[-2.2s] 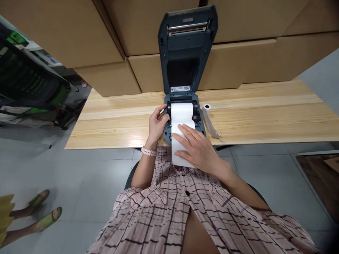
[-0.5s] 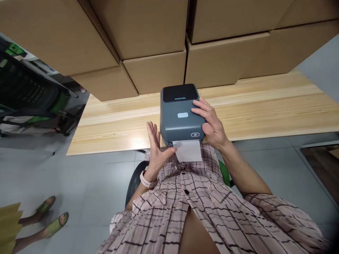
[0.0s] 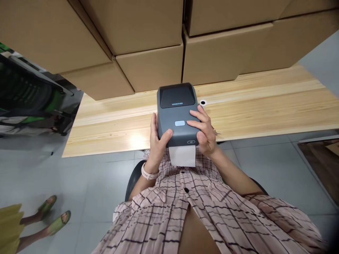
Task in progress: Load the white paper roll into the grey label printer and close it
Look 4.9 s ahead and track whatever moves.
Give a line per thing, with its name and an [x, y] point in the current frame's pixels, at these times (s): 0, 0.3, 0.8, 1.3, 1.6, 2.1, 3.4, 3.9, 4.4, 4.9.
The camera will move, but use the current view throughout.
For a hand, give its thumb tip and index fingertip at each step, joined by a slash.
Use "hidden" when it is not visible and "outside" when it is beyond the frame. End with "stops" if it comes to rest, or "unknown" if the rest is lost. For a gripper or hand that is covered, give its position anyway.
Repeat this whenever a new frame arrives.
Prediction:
grey label printer with hinged lid: [178, 115] [178, 116] [179, 116] [178, 116] [178, 116] [179, 116] [176, 96] stops
large white label roll: hidden hidden hidden hidden hidden hidden [175, 111] [177, 112] [243, 101] [227, 103]
left hand: [171, 130]/[155, 112] [172, 130]/[155, 112] [183, 161]/[182, 162] [150, 142]/[155, 151] [160, 139]/[155, 124] [164, 144]/[156, 126] [162, 118]/[159, 104] [162, 118]/[163, 106] stops
right hand: [199, 134]/[185, 124] [200, 135]/[185, 125] [199, 133]/[185, 124] [182, 129]/[176, 127] [199, 130]/[191, 117] [201, 136]/[202, 112] [173, 113]/[169, 102] [174, 121]/[164, 105] [238, 110]/[231, 87] [232, 96]/[223, 79]

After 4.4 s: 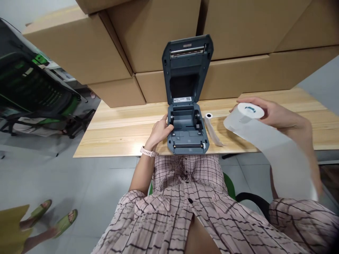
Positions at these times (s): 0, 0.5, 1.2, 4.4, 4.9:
large white label roll: [248, 116] [233, 117] stops
small white paper roll: [208, 118] [208, 118] [215, 115] [186, 128] [186, 128]
right hand: [244, 124]/[236, 103] [237, 111]/[228, 96] [217, 120]/[213, 117] [196, 141]/[184, 133] [198, 142]/[181, 138]

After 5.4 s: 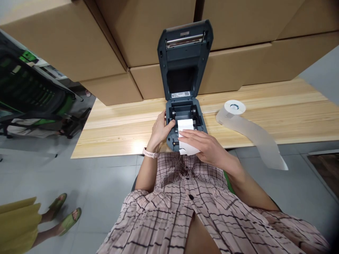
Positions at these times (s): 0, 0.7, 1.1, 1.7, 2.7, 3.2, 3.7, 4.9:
grey label printer with hinged lid: [183, 102] [183, 103] [184, 102] [184, 103] [189, 115] [187, 121] stops
small white paper roll: [185, 124] [185, 124] [185, 123] [187, 125] [188, 133] hidden hidden hidden
left hand: [174, 120]/[170, 109] [176, 120]/[170, 108] [176, 119]/[169, 108] [196, 151]/[181, 118] [184, 176]/[187, 162] [180, 133]/[165, 116] [181, 133]/[167, 117] [181, 153]/[183, 168]
right hand: [197, 146]/[178, 141] [197, 146]/[180, 143] [194, 147]/[178, 146] [219, 63]/[219, 39] [213, 108]/[193, 105] [198, 133]/[200, 114] [198, 134]/[208, 113] [195, 134]/[185, 131]

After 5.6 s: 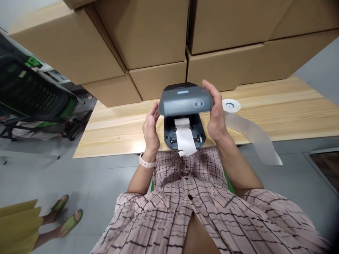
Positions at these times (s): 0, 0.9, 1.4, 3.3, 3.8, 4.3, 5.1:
grey label printer with hinged lid: [184, 113] [181, 101] stops
large white label roll: [230, 108] [230, 108] [230, 108] hidden [181, 115] stops
small white paper roll: [182, 123] [181, 123] [214, 110] [202, 108] stops
left hand: [152, 116]/[158, 104] [170, 120]/[168, 103] [167, 122]/[171, 107] [167, 121]/[167, 104] [167, 121]/[167, 104] [167, 122]/[169, 106] [168, 120]/[169, 107]
right hand: [216, 108]/[204, 82] [178, 123]/[172, 124] [212, 116]/[209, 111] unknown

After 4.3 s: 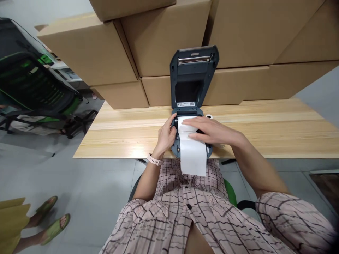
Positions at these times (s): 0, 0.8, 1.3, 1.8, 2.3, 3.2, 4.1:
grey label printer with hinged lid: [189, 109] [189, 110] [190, 110] [190, 110] [189, 111] [192, 128] [193, 129]
left hand: [173, 128]/[176, 114] [174, 127]/[177, 115] [193, 144]/[199, 140] [199, 163]/[203, 145] [196, 168]/[204, 161] [183, 141]/[173, 126] [194, 170]/[191, 174]
right hand: [188, 136]/[180, 126] [188, 163]/[182, 148] [187, 167]/[183, 157] [228, 110]/[222, 101] [237, 43]/[206, 54] [207, 148]/[199, 139] [205, 148]/[195, 138]

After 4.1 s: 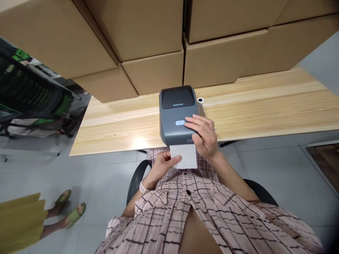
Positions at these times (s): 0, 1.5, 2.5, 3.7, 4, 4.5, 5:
grey label printer with hinged lid: [179, 116] [181, 111] [178, 96] stops
large white label roll: hidden hidden [175, 111] [217, 97] [215, 96] stops
small white paper roll: [199, 102] [199, 102] [199, 102] [199, 102] [199, 102] [205, 103] [176, 118]
left hand: [183, 157]/[182, 160] [153, 131]/[155, 113] [165, 119]/[163, 100] [165, 119]/[163, 99] [165, 119]/[164, 100] stops
right hand: [193, 134]/[182, 125] [202, 128]/[202, 96] [172, 113]/[170, 105] [220, 100]/[213, 81] [205, 103]/[197, 97] [203, 105]/[194, 104] [174, 123]/[168, 118]

